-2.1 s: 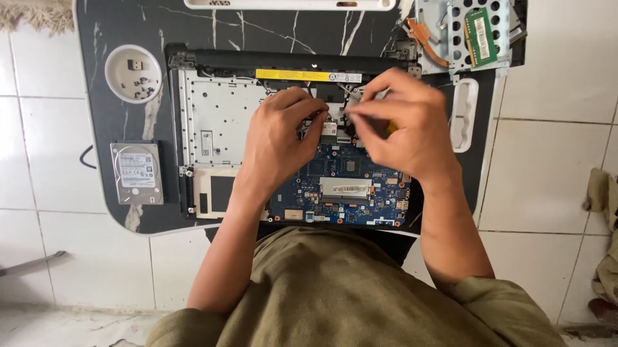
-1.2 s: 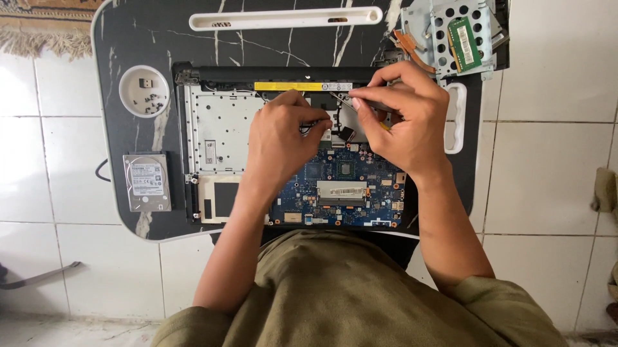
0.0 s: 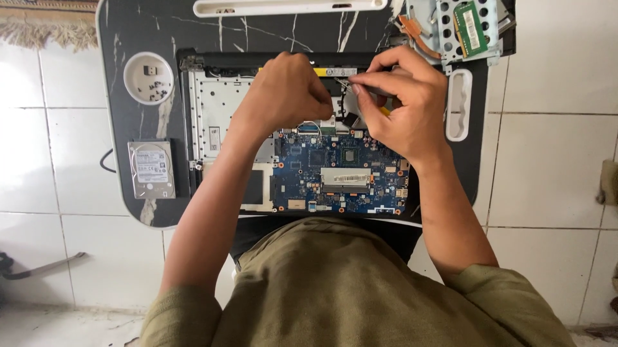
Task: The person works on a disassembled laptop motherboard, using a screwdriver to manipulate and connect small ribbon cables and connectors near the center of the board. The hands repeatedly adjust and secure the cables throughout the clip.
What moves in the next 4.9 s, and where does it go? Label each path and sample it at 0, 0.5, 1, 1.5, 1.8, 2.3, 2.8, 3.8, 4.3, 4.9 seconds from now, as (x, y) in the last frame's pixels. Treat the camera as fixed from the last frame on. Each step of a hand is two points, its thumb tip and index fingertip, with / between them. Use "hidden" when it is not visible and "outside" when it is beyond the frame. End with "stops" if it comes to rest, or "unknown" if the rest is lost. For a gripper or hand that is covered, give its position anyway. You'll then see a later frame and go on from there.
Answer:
metal tweezers: (377, 91) (373, 94) (379, 90) (377, 93) (370, 101) (364, 106) (365, 106) (359, 107) (356, 114) (355, 115)
thin white antenna wire: (310, 123) (310, 123) (306, 135) hidden hidden hidden hidden hidden hidden hidden
left hand: (318, 108)/(330, 111) (320, 110)/(331, 112) (319, 136)/(321, 137) (318, 107)/(322, 111) (320, 104)/(325, 106) (326, 104)/(327, 102) (318, 103)/(325, 105) (316, 106)/(324, 106) stops
right hand: (355, 83)/(352, 78) (349, 85)/(348, 80) (360, 79)/(354, 76) (357, 84)/(351, 83) (347, 95)/(345, 91) (341, 103)/(338, 103) (343, 105)/(340, 104) (337, 105)/(335, 101) (335, 112)/(331, 111) (336, 111)/(330, 112)

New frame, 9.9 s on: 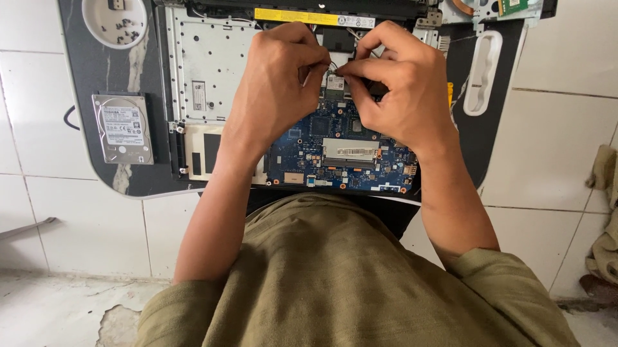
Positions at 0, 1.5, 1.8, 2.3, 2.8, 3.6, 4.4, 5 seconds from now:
metal tweezers: (367, 80) (364, 85) (376, 77) (381, 79) (376, 77) (374, 79) (366, 87) (371, 80)
thin black antenna wire: (332, 63) (331, 67) (334, 67) hidden hidden (323, 77) stops
left hand: (321, 61)/(328, 70) (339, 87)/(324, 76) (342, 88)/(320, 81) (343, 102)/(362, 59) (346, 102)/(334, 70) (322, 95)/(319, 73) (302, 105)/(306, 104) (272, 92)/(281, 86)
right hand: (341, 71)/(338, 74) (344, 70)/(343, 77) (350, 66)/(346, 66) (358, 72)/(361, 77) (351, 74)/(357, 63) (346, 78)/(349, 77) (334, 81)/(341, 80) (350, 74)/(352, 72)

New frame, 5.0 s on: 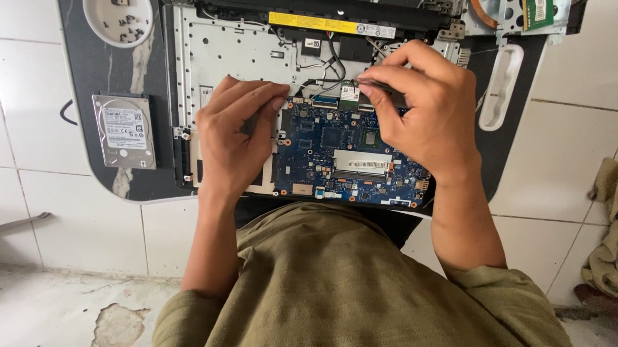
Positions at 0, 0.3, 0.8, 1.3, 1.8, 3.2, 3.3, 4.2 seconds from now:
metal tweezers: (381, 87) (371, 89) (371, 92) (372, 93) (374, 90) (367, 101) (366, 102) (383, 95)
thin black antenna wire: (334, 81) (334, 81) (329, 82) (339, 86) (341, 82) (333, 89) (333, 90) (344, 90)
left hand: (279, 96)/(288, 90) (277, 86)/(289, 86) (302, 82)/(312, 78) (330, 109)/(334, 95) (323, 83)/(331, 74) (311, 87)/(306, 80) (310, 86)/(305, 82) (325, 84)/(331, 76)
right hand: (360, 80)/(362, 77) (347, 89)/(354, 80) (350, 89)/(358, 85) (352, 84)/(354, 85) (351, 85)/(351, 80) (342, 95)/(344, 90) (342, 94)/(345, 91) (354, 78)/(361, 67)

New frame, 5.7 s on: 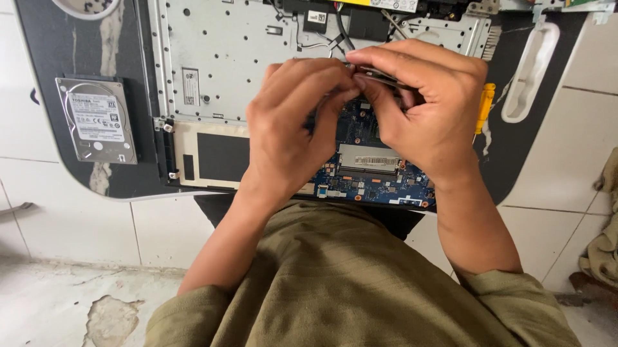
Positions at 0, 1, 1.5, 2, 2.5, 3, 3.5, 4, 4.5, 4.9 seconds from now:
metal tweezers: (384, 78) (388, 77) (394, 74) (395, 73) (413, 56) (409, 66) (426, 70) (456, 50) (456, 48) (458, 45)
thin black antenna wire: (351, 69) (350, 64) (353, 66) (354, 65) (360, 52) (357, 56) (352, 55) (358, 65) (351, 67) (361, 65)
thin white antenna wire: hidden (338, 72) (341, 73) (340, 69) (352, 88) stops
left hand: (339, 82)/(350, 83) (328, 85)/(334, 85) (332, 84)/(341, 80) (333, 80)/(339, 77) (305, 73)/(338, 74) (344, 49)/(352, 53) (342, 42)/(356, 50) (329, 31)/(335, 59) (338, 42)/(358, 61) (348, 47)/(355, 61)
right hand: (353, 61)/(347, 57) (351, 58)/(359, 48) (355, 65)/(372, 52) (354, 64)/(368, 52) (371, 38)/(376, 45) (373, 47)/(376, 52) (392, 55)/(385, 63) (431, 35)/(408, 23) (432, 29)/(425, 22) (431, 26)/(425, 17)

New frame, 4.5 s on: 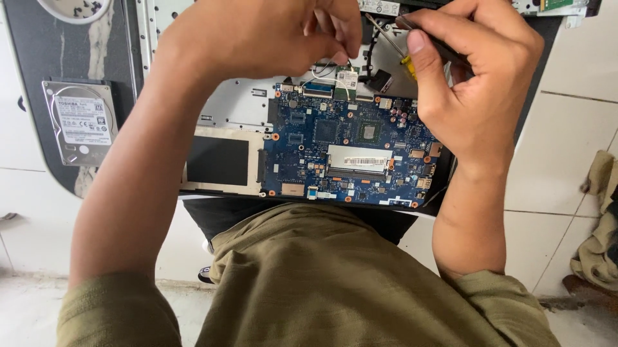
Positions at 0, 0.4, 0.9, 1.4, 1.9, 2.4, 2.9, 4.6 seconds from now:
metal tweezers: (436, 42) (438, 40) (428, 43) (415, 66) (407, 77) (403, 79) stops
thin black antenna wire: (340, 64) (350, 63) (351, 63) (354, 62) (354, 63) (353, 63) (356, 64) hidden
left hand: (328, 40)/(347, 58) (337, 46)/(344, 60) (314, 30)/(323, 59) (336, 35)/(333, 58) (322, 28)/(319, 58) (321, 22)/(321, 54) (329, 2)/(333, 45) unknown
right hand: (413, 25)/(408, 20) (413, 22)/(407, 15) (406, 28)/(401, 18) (395, 54)/(386, 56) (383, 62)/(377, 65) (377, 62)/(374, 62) (378, 64)/(367, 61) (375, 65)/(368, 68)

